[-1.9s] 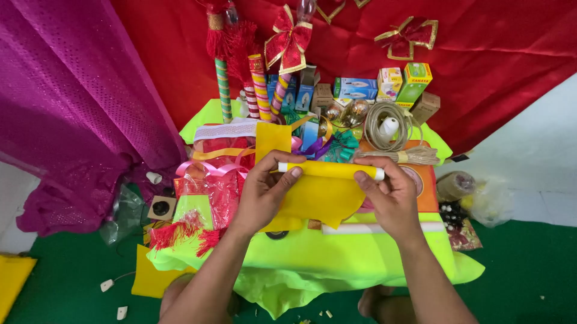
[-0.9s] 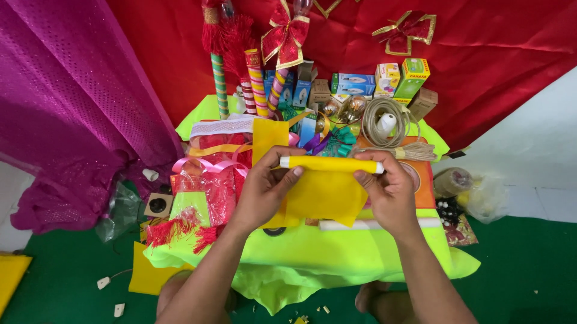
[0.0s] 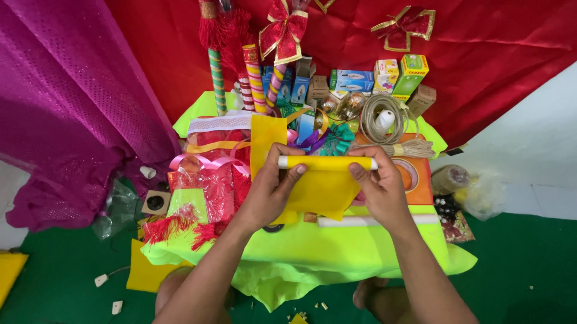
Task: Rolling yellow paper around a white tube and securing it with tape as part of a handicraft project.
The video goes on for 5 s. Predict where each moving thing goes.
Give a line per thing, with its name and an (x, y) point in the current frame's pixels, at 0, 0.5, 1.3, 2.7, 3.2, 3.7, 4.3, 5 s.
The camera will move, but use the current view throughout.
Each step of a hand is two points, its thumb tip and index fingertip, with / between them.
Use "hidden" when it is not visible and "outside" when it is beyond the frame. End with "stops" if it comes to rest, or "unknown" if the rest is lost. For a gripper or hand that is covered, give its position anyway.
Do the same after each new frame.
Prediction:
white tube wrapped in yellow paper: (327, 165) (323, 165) (325, 165) (327, 173) (330, 175) (331, 175) (331, 175) (336, 175)
left hand: (298, 170)/(298, 157) (301, 169)/(297, 155) (311, 167)/(308, 152) (315, 175)/(307, 161) (309, 164)/(307, 161) (311, 166)/(315, 160) (317, 166)/(316, 169) (320, 170)/(316, 166)
right hand: (355, 162)/(353, 153) (348, 165)/(351, 154) (346, 164)/(350, 154) (348, 163)/(348, 163) (353, 161)/(352, 167) (353, 163)/(356, 168) (353, 156)/(354, 167) (357, 155)/(360, 169)

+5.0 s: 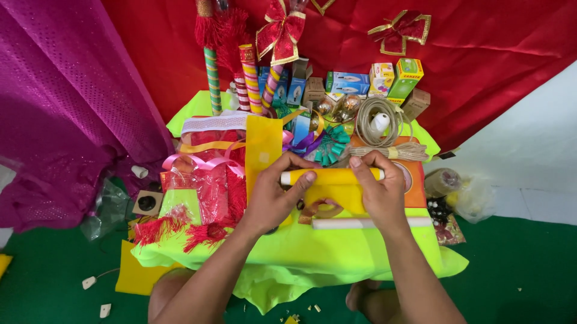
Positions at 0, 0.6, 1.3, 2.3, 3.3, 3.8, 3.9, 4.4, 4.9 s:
white tube wrapped in yellow paper: (332, 177) (328, 178) (325, 179) (323, 183) (327, 178) (312, 165) (306, 164) (287, 151) (289, 148)
left hand: (316, 172)/(312, 167) (319, 182)/(309, 172) (310, 171)/(306, 173) (302, 168)/(298, 180) (320, 175)/(312, 184) (296, 157)/(293, 152) (290, 152)/(290, 144) (284, 151)/(280, 132) (283, 150)/(284, 129)
right hand: (353, 157)/(356, 171) (349, 160)/(353, 173) (345, 164)/(347, 175) (347, 168)/(345, 177) (349, 166)/(348, 168) (336, 172)/(342, 161) (325, 181)/(334, 167) (326, 178)/(329, 168) (325, 179)/(334, 165)

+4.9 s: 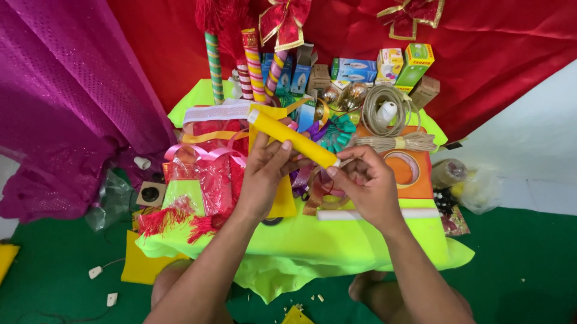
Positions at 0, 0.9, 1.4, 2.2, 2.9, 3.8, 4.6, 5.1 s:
white tube wrapped in yellow paper: (295, 140) (291, 145) (305, 157) (300, 153) (287, 154) (297, 147) (304, 146) (302, 151)
left hand: (289, 142)/(290, 120) (297, 147)/(284, 121) (312, 162)/(300, 124) (298, 149)/(275, 112) (275, 138)/(259, 114) (304, 151)/(300, 130) (310, 154)/(311, 129) (303, 151)/(303, 128)
right hand: (332, 172)/(341, 157) (323, 178)/(335, 162) (318, 185)/(324, 175) (315, 187)/(325, 172) (312, 203)/(312, 170) (317, 185)/(318, 164) (323, 179)/(327, 161) (324, 182)/(324, 166)

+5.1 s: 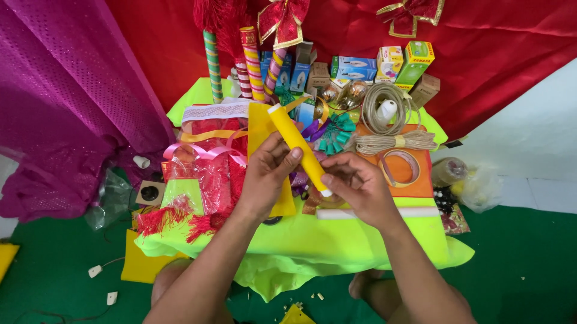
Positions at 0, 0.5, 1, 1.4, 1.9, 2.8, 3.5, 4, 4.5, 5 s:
white tube wrapped in yellow paper: (300, 149) (295, 149) (294, 152) (297, 155) (296, 157) (293, 159) (294, 161) (273, 170) (267, 172) (290, 156)
left hand: (302, 149)/(302, 126) (299, 147)/(273, 112) (295, 146)/(269, 112) (299, 149)/(275, 114) (292, 143)/(273, 117) (278, 135)/(265, 123) (280, 134)/(267, 123) (249, 137)/(255, 125) (233, 134)/(264, 114) (283, 137)/(285, 125)
right hand: (323, 181)/(323, 164) (306, 188)/(313, 168) (306, 190)/(310, 169) (311, 189)/(315, 173) (309, 190)/(316, 177) (310, 194)/(313, 171) (314, 188)/(314, 172) (290, 205)/(289, 186) (279, 216)/(281, 190) (304, 189)/(314, 170)

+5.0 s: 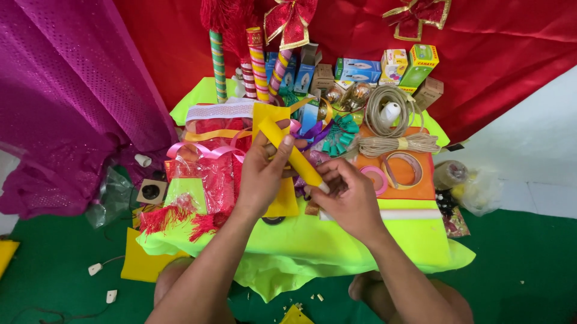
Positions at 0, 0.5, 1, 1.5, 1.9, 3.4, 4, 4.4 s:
white tube wrapped in yellow paper: (294, 157) (294, 152) (302, 153) (309, 163) (306, 166) (315, 160) (318, 161) (314, 164)
left hand: (288, 137)/(290, 125) (292, 141)/(294, 127) (300, 146)/(305, 138) (302, 148)/(296, 124) (297, 142)/(290, 120) (320, 165)/(319, 147) (318, 160)/(320, 148) (324, 168)/(326, 145)
right hand: (307, 189)/(318, 171) (310, 185)/(316, 170) (306, 193)/(320, 181) (311, 187)/(317, 188) (304, 190)/(307, 187) (305, 189)/(314, 177) (313, 189)/(322, 184) (309, 191)/(319, 190)

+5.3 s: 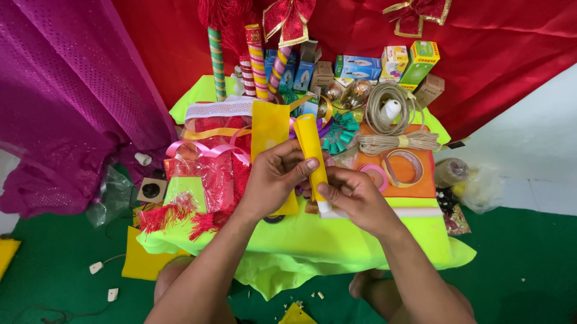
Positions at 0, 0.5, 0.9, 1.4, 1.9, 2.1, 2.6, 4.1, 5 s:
white tube wrapped in yellow paper: (315, 161) (316, 162) (317, 161) (315, 160) (312, 162) (311, 160) (314, 161) (227, 134) (230, 133)
bare white tube: (399, 212) (399, 212) (399, 212) (399, 212) (399, 212) (399, 212) (399, 212) (341, 201) (269, 167)
left hand: (320, 163)/(323, 150) (322, 163)/(327, 146) (323, 162)/(326, 144) (324, 163)/(323, 146) (319, 158)/(322, 143) (322, 160)/(324, 142) (318, 160)/(318, 142) (217, 123)/(219, 108) (219, 121)/(224, 111)
right hand: (304, 191)/(314, 187) (310, 190)/(318, 187) (311, 193)/(319, 188) (311, 190)/(320, 187) (300, 192)/(307, 188) (311, 187)/(317, 180) (314, 189)/(323, 176) (339, 208)/(344, 195) (275, 162)/(271, 150)

